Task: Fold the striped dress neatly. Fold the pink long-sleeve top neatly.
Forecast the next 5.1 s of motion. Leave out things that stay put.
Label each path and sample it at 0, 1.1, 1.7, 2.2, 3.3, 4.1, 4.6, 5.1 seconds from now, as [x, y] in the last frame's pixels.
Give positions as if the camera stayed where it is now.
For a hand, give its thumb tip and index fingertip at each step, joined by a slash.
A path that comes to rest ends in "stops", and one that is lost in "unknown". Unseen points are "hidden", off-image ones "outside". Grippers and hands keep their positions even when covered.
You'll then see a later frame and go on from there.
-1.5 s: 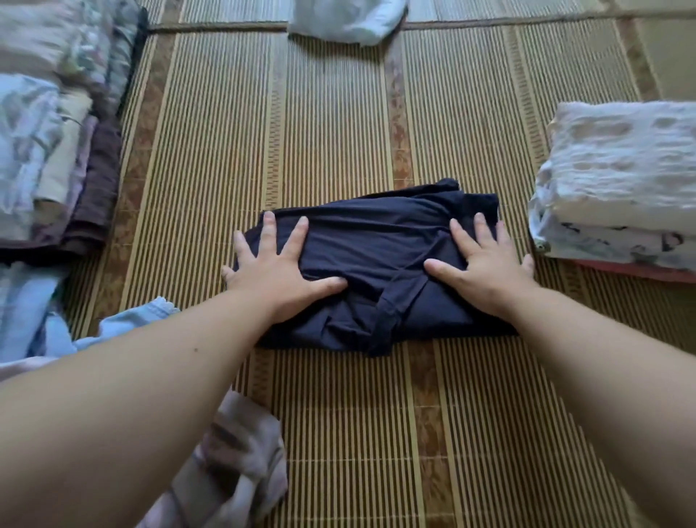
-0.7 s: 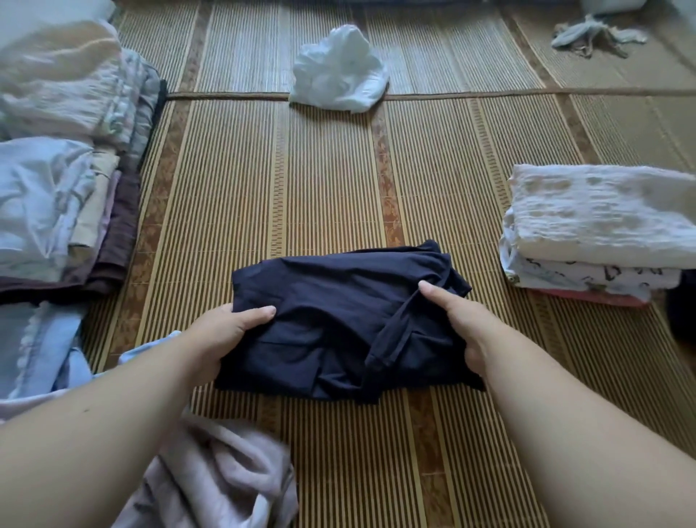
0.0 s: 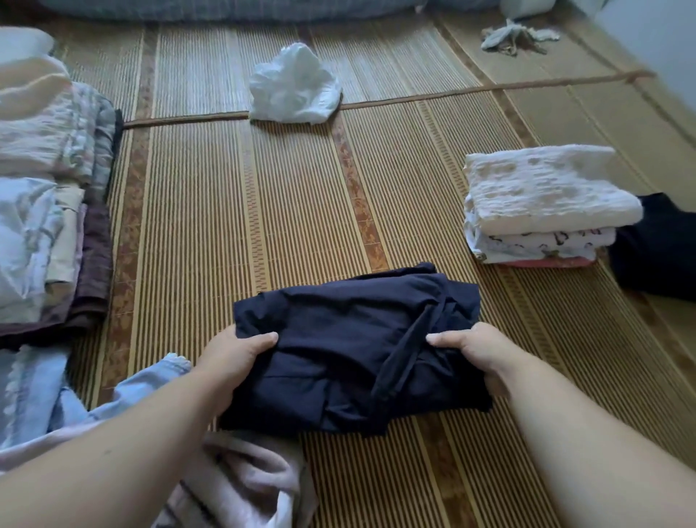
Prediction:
folded navy garment: [357, 348] [656, 318] [590, 274] [579, 269] hidden [613, 240] stops
pink floral long-sleeve top: [239, 479] hidden hidden hidden outside [171, 517] hidden hidden
left hand: [281, 332]/[273, 329] outside outside/[693, 170] outside/[672, 213] outside unknown
right hand: [424, 341]/[426, 335] outside outside outside outside/[170, 506] [353, 221]/[324, 297] unknown

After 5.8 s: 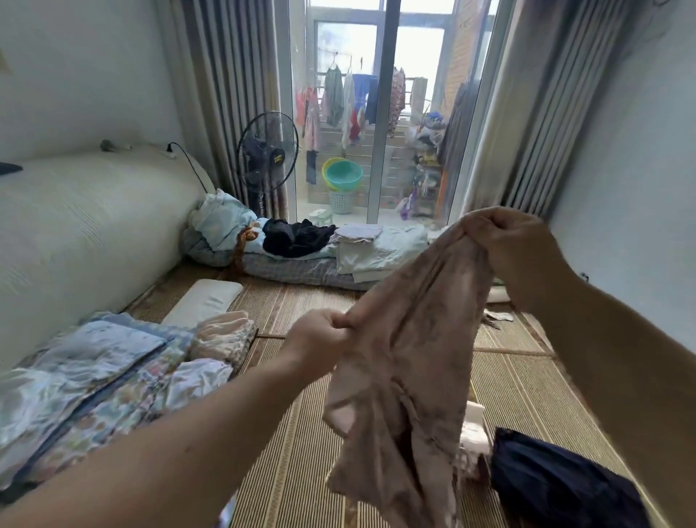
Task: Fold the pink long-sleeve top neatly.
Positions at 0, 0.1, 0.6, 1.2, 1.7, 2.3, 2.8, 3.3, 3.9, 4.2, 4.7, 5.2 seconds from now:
pink floral long-sleeve top: [413, 370] [412, 365] [395, 353] [372, 352] [359, 285] [367, 337] [356, 404] [339, 389] [308, 371] [293, 370] [280, 371] [256, 384]
left hand: [357, 339]/[363, 346] [349, 314]/[347, 328] [344, 239]/[354, 241] [367, 255]/[353, 263] [366, 418]/[320, 347] [359, 328]/[368, 326] [341, 323]/[351, 323] [361, 315]/[348, 310] [236, 244]/[239, 241] [250, 274]/[252, 279] [220, 261]/[221, 272] [217, 299]/[215, 277]
right hand: [463, 217]/[454, 222] [485, 224]/[478, 228] [480, 252]/[478, 255] [366, 239]/[377, 245] [372, 131]/[384, 144] [352, 244]/[353, 249] [369, 358]/[370, 371] [338, 300]/[345, 298] [383, 314]/[380, 327] [379, 252]/[362, 253] [370, 256]/[358, 257] [346, 296]/[356, 300]

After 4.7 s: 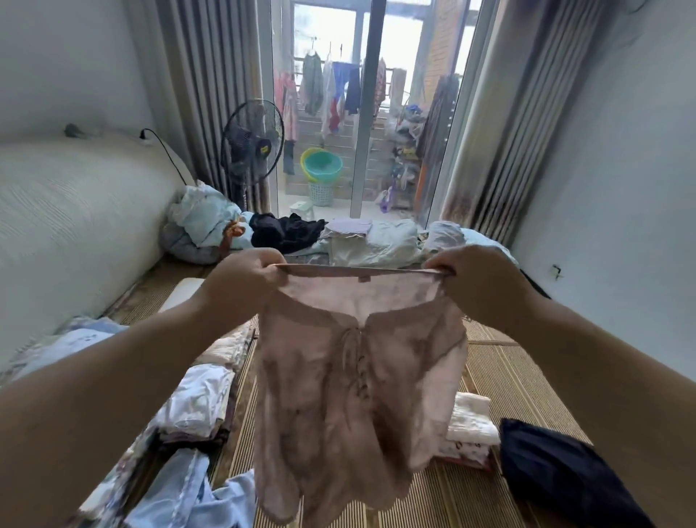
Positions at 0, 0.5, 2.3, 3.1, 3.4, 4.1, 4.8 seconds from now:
pink floral long-sleeve top: [357, 392] [333, 407] [273, 463] [303, 454] [303, 469] [295, 470] [304, 477]
left hand: [285, 277]/[285, 288] [290, 320]/[268, 291] [176, 385]/[186, 387] [262, 381]/[261, 391] [279, 389]/[273, 375] [340, 485]/[338, 445] outside/[369, 497]
right hand: [437, 269]/[421, 269] [412, 309]/[423, 313] [366, 367]/[370, 382] [356, 385]/[360, 394] [345, 400]/[354, 389] [369, 471]/[383, 457] [435, 449]/[437, 452]

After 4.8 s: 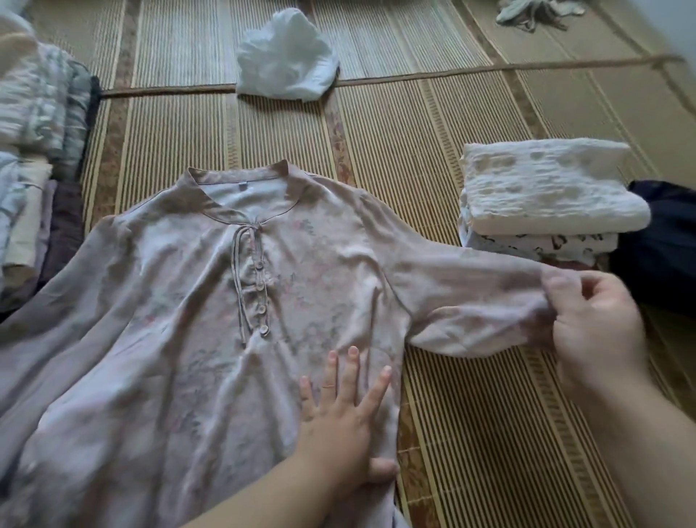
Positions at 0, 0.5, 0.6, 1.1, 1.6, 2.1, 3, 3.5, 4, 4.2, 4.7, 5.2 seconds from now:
pink floral long-sleeve top: [245, 354] [211, 361] [215, 361] [231, 408] [230, 382] [272, 420] [262, 429] [153, 436] outside [28, 464] [133, 436] [252, 394]
left hand: [402, 456]/[387, 361] [308, 423]/[300, 361] [263, 443]/[266, 383] outside outside outside outside outside outside outside outside [320, 298]/[292, 248]
right hand: [553, 264]/[551, 268] [349, 182]/[341, 166] [374, 209]/[374, 196] outside/[380, 504] [498, 488]/[500, 497] outside/[530, 519] [332, 500]/[364, 401] outside outside outside outside [309, 390]/[306, 378]

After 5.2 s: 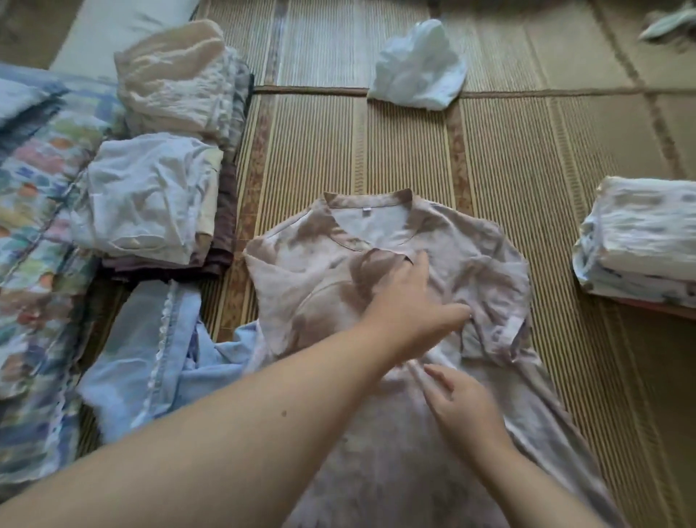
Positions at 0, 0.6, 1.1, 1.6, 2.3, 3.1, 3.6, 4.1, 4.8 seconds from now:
pink floral long-sleeve top: [391, 376] [408, 375] [410, 346] [386, 340] [381, 352] [414, 273] [437, 333] [430, 367] [456, 368]
left hand: [473, 308]/[430, 255] [420, 333]/[404, 276] [459, 369]/[475, 336] [373, 418]/[391, 400] [357, 274]/[341, 230] [331, 101]/[323, 106] [344, 349]/[341, 348] [395, 365]/[397, 310] [428, 425]/[374, 369]
right hand: [421, 381]/[415, 370] [501, 284]/[571, 295] [543, 258]/[547, 270] [346, 319]/[337, 309] [438, 250]/[463, 223] [514, 111]/[516, 110] [588, 357]/[586, 363] [448, 367]/[466, 327] [436, 382]/[440, 336]

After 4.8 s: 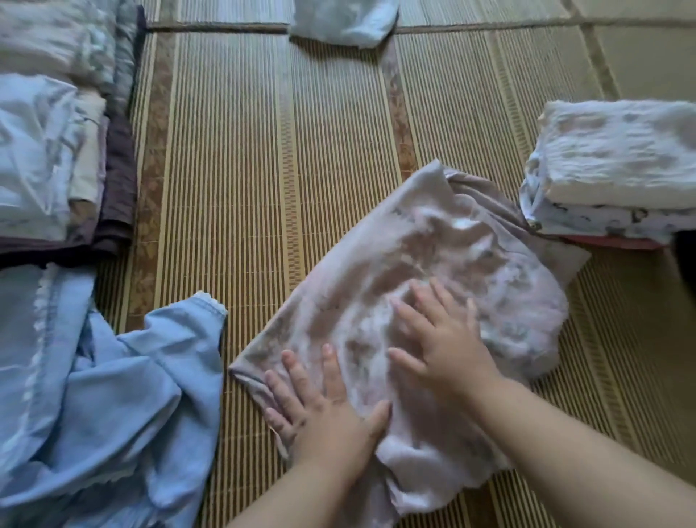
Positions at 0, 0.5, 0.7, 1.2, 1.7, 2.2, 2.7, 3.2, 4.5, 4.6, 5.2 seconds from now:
pink floral long-sleeve top: [408, 327] [436, 382] [431, 372] [420, 417] [425, 334] [418, 330] [416, 338] [418, 343] outside outside outside
left hand: [382, 391]/[319, 340] [302, 506]/[371, 410] [256, 446]/[332, 428] [288, 512]/outside [354, 215]/[339, 203] [378, 321]/[343, 256] [357, 251]/[311, 236] [351, 313]/[340, 315] outside outside outside
right hand: [385, 345]/[388, 294] outside outside/[402, 518] outside [541, 251]/[534, 249] [471, 344]/[495, 299] [465, 276]/[503, 245] [482, 315]/[524, 279] outside outside outside

